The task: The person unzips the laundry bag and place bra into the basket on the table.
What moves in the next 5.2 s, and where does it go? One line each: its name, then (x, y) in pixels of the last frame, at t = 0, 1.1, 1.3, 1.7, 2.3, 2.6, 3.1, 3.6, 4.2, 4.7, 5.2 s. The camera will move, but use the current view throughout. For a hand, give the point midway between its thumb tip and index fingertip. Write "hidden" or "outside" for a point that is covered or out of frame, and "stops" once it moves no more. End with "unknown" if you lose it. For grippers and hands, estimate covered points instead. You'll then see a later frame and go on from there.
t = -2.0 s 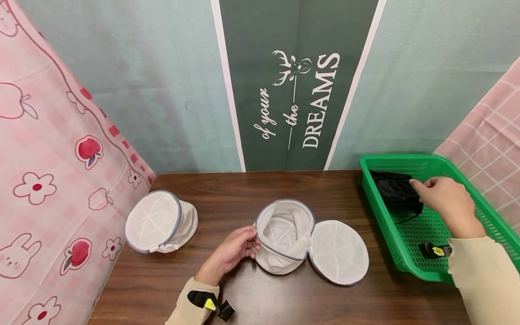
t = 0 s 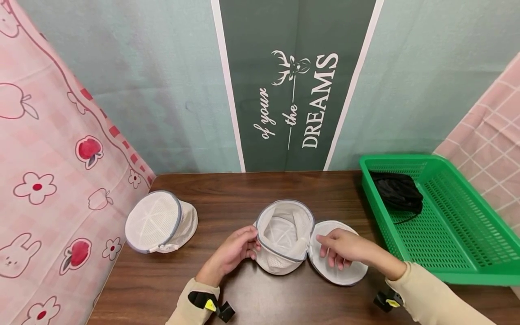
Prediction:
open white mesh laundry bag: (294, 240) (294, 239) (293, 239) (292, 236) (291, 229) (289, 223) (287, 213) (286, 205) (286, 199) stops
left hand: (262, 238) (263, 240) (263, 240) (263, 239) (263, 233) (263, 229) (262, 219) (263, 209) (263, 201) (262, 204) (256, 213)
right hand: (326, 251) (306, 265) (307, 264) (306, 261) (307, 250) (307, 243) (306, 231) (304, 220) (304, 214) stops

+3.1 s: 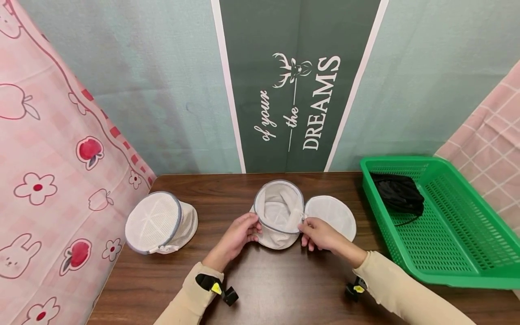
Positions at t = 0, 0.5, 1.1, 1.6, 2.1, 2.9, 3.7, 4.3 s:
open white mesh laundry bag: (288, 216) (287, 207) (287, 201) stops
left hand: (263, 222) (264, 211) (264, 204) (263, 206) (257, 216) (211, 220) (128, 225) (125, 234)
right hand: (307, 233) (306, 223) (305, 217) stops

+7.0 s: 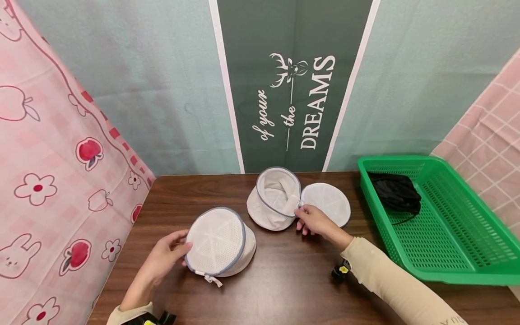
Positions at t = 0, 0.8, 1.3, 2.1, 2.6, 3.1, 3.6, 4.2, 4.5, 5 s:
white mesh laundry bag with loop: (219, 242) (234, 250) (245, 253) (263, 257) (277, 254) stops
left hand: (194, 241) (209, 246) (221, 250) (239, 252) (252, 250) (256, 248) (257, 265) (264, 282) (268, 287) (269, 287)
right hand: (303, 217) (302, 225) (286, 245) (296, 254) (312, 250) (316, 248) stops

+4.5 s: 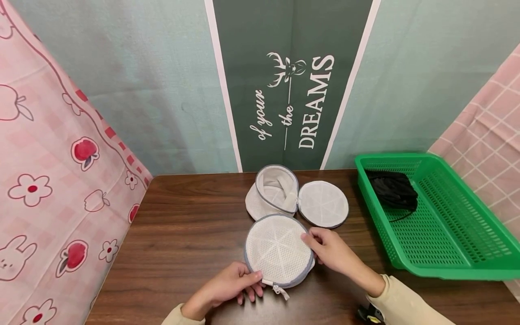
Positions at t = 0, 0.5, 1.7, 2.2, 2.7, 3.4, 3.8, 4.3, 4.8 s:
right hand: (313, 245) (313, 244) (296, 296) (292, 295) (294, 289) (294, 294) (294, 292) (297, 291) (300, 291)

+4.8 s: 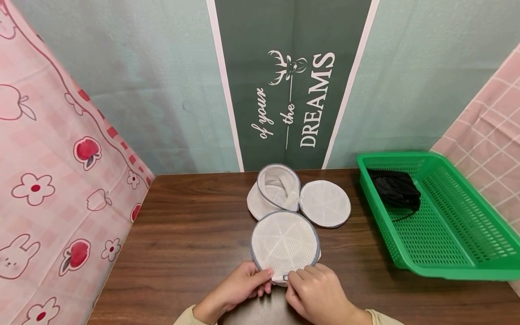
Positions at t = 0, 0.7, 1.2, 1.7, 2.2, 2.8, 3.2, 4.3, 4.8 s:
right hand: (302, 291) (303, 291) (308, 293) (313, 291) (321, 288) (327, 282) (334, 274) (341, 256) (340, 247)

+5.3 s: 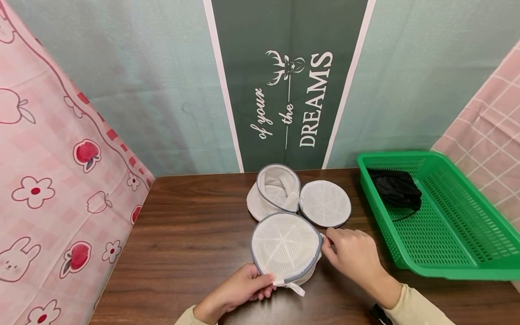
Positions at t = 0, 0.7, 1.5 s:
left hand: (279, 288) (276, 287) (266, 266)
right hand: (340, 245) (346, 257) (344, 278)

